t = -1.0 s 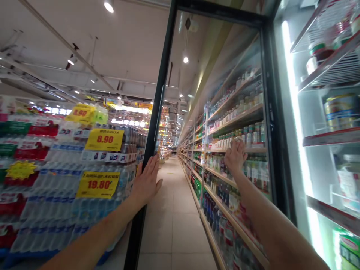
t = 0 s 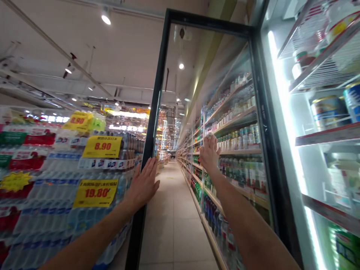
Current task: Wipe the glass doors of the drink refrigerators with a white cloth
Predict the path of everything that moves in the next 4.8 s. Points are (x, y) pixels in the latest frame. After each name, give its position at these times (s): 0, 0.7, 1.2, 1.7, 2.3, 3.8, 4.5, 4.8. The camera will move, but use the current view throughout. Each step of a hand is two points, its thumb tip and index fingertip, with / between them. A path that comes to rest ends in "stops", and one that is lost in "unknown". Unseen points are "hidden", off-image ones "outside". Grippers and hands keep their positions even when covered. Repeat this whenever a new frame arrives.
white cloth: (210, 139) (251, 151) (200, 148) (251, 156) (252, 157) (187, 166) (171, 168) (201, 154)
left hand: (157, 178)/(158, 162) (161, 179)/(161, 164) (163, 179)/(162, 162) (164, 178)/(163, 162) (163, 182)/(162, 164) (163, 189)/(163, 172) (155, 195)/(159, 178) (147, 190)/(148, 173)
right hand: (203, 147)/(204, 137) (242, 154)/(247, 147) (201, 158)/(195, 150) (241, 160)/(244, 152) (245, 164)/(247, 156) (188, 181)/(183, 170) (171, 185)/(166, 173) (198, 167)/(196, 156)

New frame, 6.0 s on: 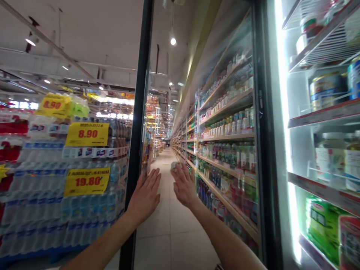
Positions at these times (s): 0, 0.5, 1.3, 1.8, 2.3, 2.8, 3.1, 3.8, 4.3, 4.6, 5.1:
white cloth: (175, 167) (242, 162) (258, 173) (175, 185) (212, 174) (173, 187) (204, 181) (242, 188) (182, 208) (236, 198) (182, 207)
left hand: (158, 191)/(161, 174) (154, 192)/(156, 175) (170, 196)/(172, 179) (164, 199)/(166, 182) (155, 203)/(157, 185) (139, 213)/(144, 193) (142, 221)/(147, 201) (159, 224)/(163, 204) (163, 231)/(167, 210) (158, 235)/(162, 213) (155, 236)/(160, 214)
right hand: (176, 182)/(171, 171) (234, 167)/(238, 159) (249, 177)/(252, 169) (174, 201)/(170, 189) (204, 185)/(208, 172) (167, 207)/(160, 197) (197, 197)/(197, 183) (236, 198)/(238, 187) (183, 226)/(177, 212) (227, 210)/(224, 198) (179, 227)/(176, 210)

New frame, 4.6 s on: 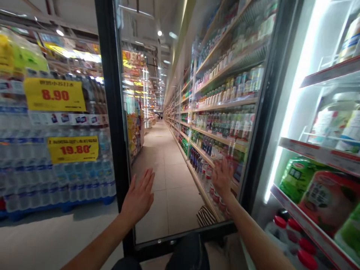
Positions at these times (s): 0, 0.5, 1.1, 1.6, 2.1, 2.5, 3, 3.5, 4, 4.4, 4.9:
white cloth: (225, 161) (174, 170) (164, 166) (202, 157) (183, 166) (241, 161) (219, 148) (207, 138) (247, 130) (186, 131) (252, 122)
left hand: (151, 192)/(154, 175) (149, 193)/(152, 176) (130, 202)/(133, 182) (141, 192)/(144, 174) unknown
right hand: (215, 171)/(214, 161) (171, 185)/(168, 172) (161, 183)/(158, 170) (196, 169)/(196, 158) (185, 179)/(179, 170) (232, 166)/(238, 159) (216, 161)/(213, 152) (200, 152)/(200, 141) (239, 136)/(243, 129) (185, 146)/(182, 134) (241, 125)/(247, 120)

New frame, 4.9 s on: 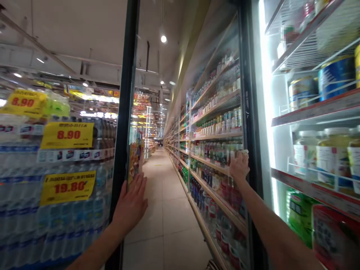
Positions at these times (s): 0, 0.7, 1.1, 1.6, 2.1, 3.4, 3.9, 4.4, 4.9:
white cloth: (243, 154) (237, 147) (194, 144) (234, 146) (183, 146) (197, 137) (218, 140) (185, 158) (227, 161)
left hand: (145, 197)/(146, 178) (144, 181)/(144, 164) (143, 174)/(144, 157) (145, 172)/(143, 156) (144, 173)/(144, 157) (144, 172)/(144, 156) (144, 176)/(146, 159) (154, 186)/(156, 168) (157, 189)/(157, 170)
right hand: (233, 158)/(238, 152) (232, 152)/(234, 145) (190, 159)/(188, 147) (224, 151)/(230, 144) (182, 161)/(178, 150) (191, 148)/(193, 137) (212, 149)/(213, 140) (188, 173)/(183, 163) (219, 168)/(221, 159)

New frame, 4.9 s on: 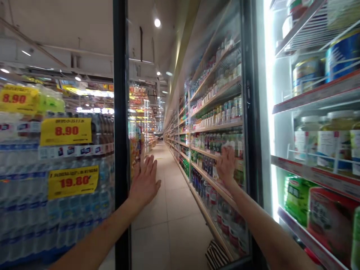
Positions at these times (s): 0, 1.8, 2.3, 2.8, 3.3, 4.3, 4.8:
white cloth: (227, 150) (242, 156) (185, 164) (227, 159) (214, 171) (218, 171) (234, 178)
right hand: (219, 157)/(221, 148) (232, 160)/(237, 153) (187, 180)/(182, 169) (219, 168)/(222, 158) (211, 184)/(208, 174) (211, 185)/(212, 172) (227, 188)/(229, 177)

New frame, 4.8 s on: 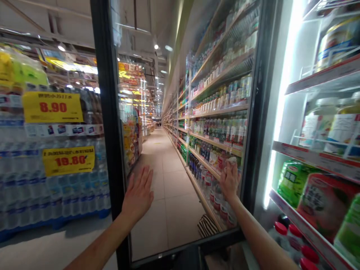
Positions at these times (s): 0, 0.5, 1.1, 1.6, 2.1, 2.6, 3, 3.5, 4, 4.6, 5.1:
white cloth: (231, 162) (177, 177) (152, 185) (133, 153) (135, 103) (149, 116) (175, 121) (214, 113) (240, 116) (187, 125) (193, 134)
left hand: (151, 190)/(153, 171) (151, 199)/(157, 180) (136, 199)/(139, 180) (114, 185)/(112, 165) (121, 165)/(121, 146) (131, 156)/(133, 136) (143, 146)/(142, 128) (146, 145)/(143, 127) (151, 144)/(147, 125) (150, 147)/(146, 128) (156, 162)/(155, 145)
right hand: (223, 171)/(226, 161) (180, 191)/(173, 180) (158, 202)/(147, 193) (141, 170)/(128, 161) (138, 119)/(130, 107) (156, 134)/(146, 124) (174, 136)/(169, 124) (206, 125)/(209, 114) (231, 122)/(236, 113) (187, 140)/(181, 130) (189, 147)/(187, 136)

